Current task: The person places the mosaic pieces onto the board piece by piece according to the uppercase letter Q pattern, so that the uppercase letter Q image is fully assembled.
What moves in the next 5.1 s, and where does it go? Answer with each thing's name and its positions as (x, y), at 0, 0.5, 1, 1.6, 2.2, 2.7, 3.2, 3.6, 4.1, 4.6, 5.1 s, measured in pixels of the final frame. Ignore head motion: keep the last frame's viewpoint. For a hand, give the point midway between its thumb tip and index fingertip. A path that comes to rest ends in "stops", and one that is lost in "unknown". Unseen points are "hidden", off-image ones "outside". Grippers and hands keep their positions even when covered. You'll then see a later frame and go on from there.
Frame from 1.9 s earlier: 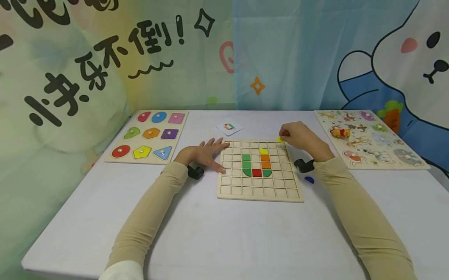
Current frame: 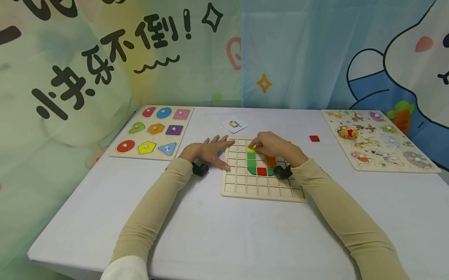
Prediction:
red square mosaic piece: (314, 138) (314, 138) (314, 138) hidden hidden (312, 139) (312, 141) (308, 143) (294, 137) (272, 144) (261, 147)
right hand: (256, 149) (259, 148) (267, 144) (281, 136) (306, 135) (311, 141) (313, 144) (310, 145) (295, 141) (277, 144) (266, 148)

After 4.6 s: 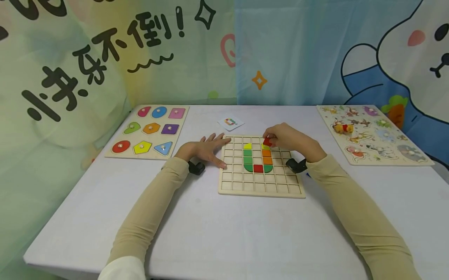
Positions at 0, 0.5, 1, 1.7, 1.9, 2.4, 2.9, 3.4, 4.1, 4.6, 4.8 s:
red square mosaic piece: (268, 142) (257, 145) stops
right hand: (272, 141) (262, 145) (259, 144) (261, 144) (261, 145) (261, 147) (266, 143) (272, 147) (278, 150) unknown

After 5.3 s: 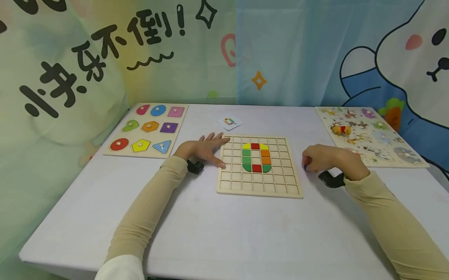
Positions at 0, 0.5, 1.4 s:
blue semicircle mosaic piece: (305, 166) (275, 166) (267, 175)
right hand: (308, 168) (279, 168) (269, 178)

